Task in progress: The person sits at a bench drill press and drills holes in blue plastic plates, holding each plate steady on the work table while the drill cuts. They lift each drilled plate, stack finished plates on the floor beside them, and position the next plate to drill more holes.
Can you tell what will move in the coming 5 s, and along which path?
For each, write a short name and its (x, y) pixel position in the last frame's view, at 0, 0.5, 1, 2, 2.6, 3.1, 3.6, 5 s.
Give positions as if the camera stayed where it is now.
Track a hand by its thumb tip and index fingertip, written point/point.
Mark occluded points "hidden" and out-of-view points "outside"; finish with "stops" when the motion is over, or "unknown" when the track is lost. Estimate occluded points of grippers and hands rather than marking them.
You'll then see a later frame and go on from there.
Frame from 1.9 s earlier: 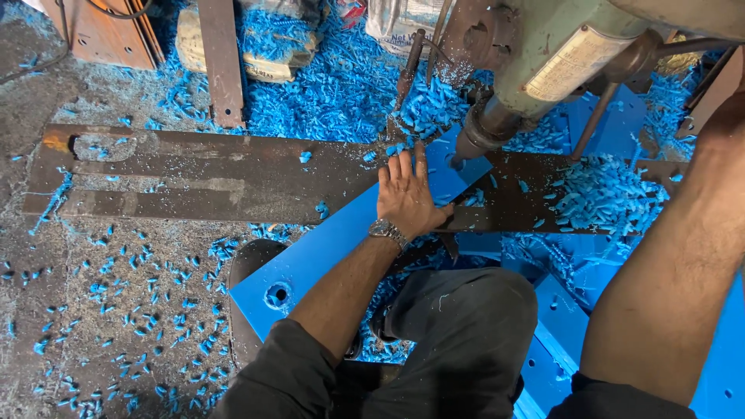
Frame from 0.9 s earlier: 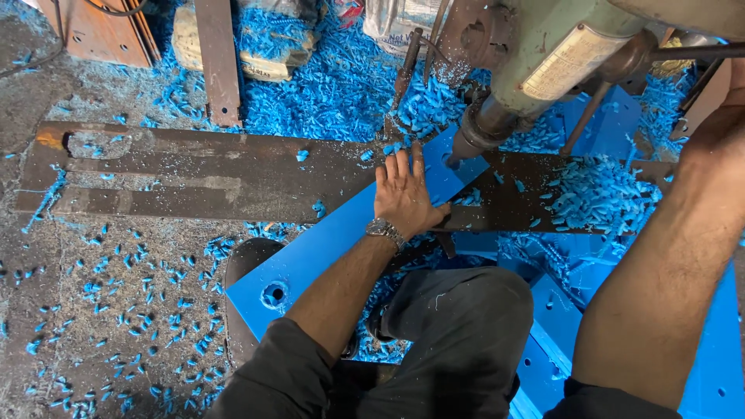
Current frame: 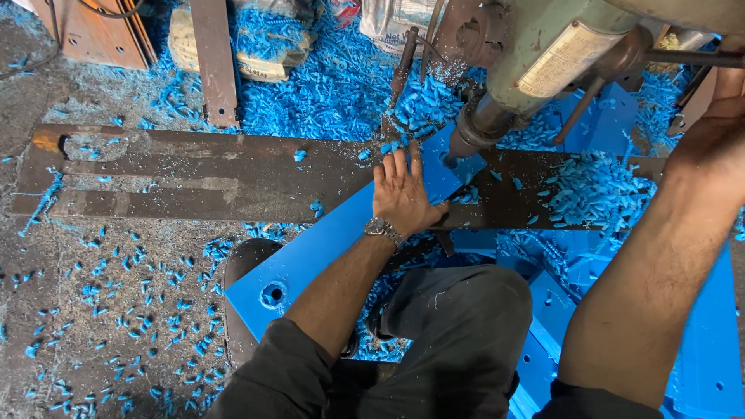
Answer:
right hand: outside outside outside/(740, 65) outside/(730, 70) outside/(734, 98) outside/(722, 118) outside/(712, 132) outside/(707, 142)

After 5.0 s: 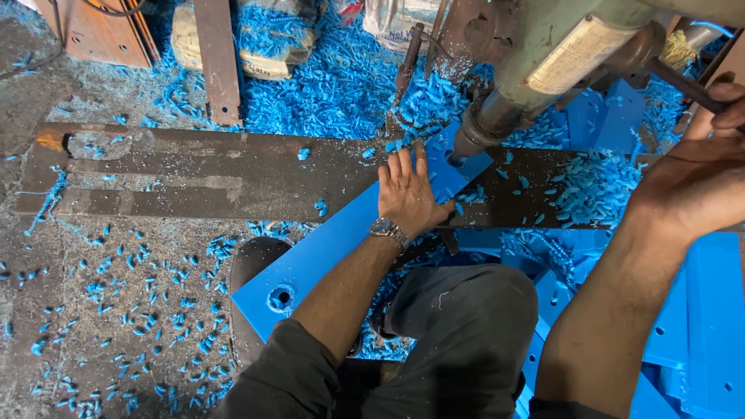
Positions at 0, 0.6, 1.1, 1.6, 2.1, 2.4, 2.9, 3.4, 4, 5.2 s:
blue plastic plate: (356, 229) (357, 231) (358, 231) (358, 232) (358, 230) (355, 232) (357, 237) (288, 353) outside outside
drill press feed handle: (643, 51) (644, 55) (645, 54) (643, 55) (645, 53) (638, 56) (639, 65) (624, 61) stops
left hand: (453, 207)/(414, 140) (455, 209)/(415, 142) (455, 209)/(414, 141) (455, 207)/(413, 142) (455, 208)/(414, 141) (454, 208)/(413, 141) (452, 220)/(412, 151) (334, 327)/(296, 256) outside/(120, 415) outside
right hand: outside/(717, 143) outside/(725, 142) outside/(712, 155) outside/(723, 149) outside/(730, 123) outside/(741, 102) (649, 101)/(587, 130) (501, 257)/(492, 247) (291, 296)/(287, 264) outside/(245, 413)

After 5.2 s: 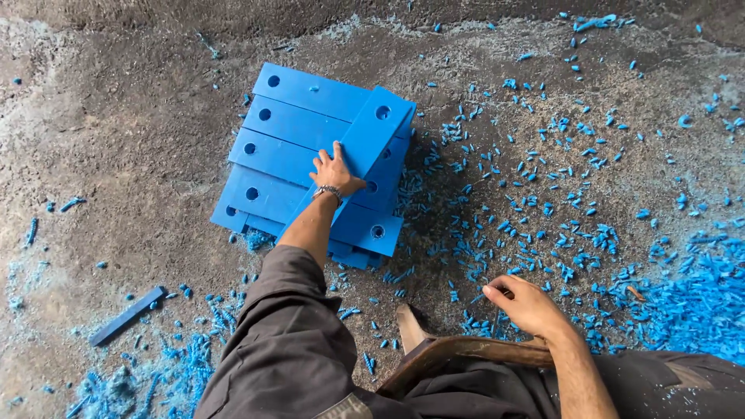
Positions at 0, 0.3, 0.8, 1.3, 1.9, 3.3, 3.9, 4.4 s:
blue plastic plate: (346, 169) (312, 149) (272, 142) (283, 135) (250, 204) hidden hidden hidden
left hand: (364, 189)/(333, 142) (335, 169)/(296, 130) (298, 177)/(263, 150) (292, 178)/(254, 150) (564, 305)/(559, 289) outside outside outside
right hand: (485, 291)/(490, 292) (499, 298)/(504, 297) (513, 311)/(515, 314) (527, 317)/(532, 320) (583, 314)/(585, 307) outside outside outside

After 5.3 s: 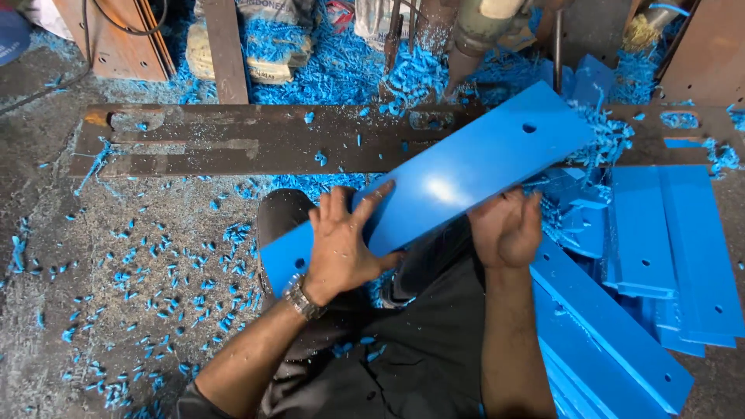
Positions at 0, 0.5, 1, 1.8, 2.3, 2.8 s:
blue plastic plate: (425, 189) (344, 228) (351, 156) (357, 161) stops
drill press feed handle: (560, 12) (560, 12) (560, 12) (560, 12) outside outside
left hand: (404, 266)/(390, 189) (344, 270)/(333, 208) (361, 201)/(343, 141) (428, 150)/(400, 91) (435, 148)/(404, 88) (433, 146)/(395, 95)
right hand: (533, 198)/(500, 165) (432, 197)/(418, 198) (425, 172)/(436, 159) (528, 104)/(537, 101) unknown

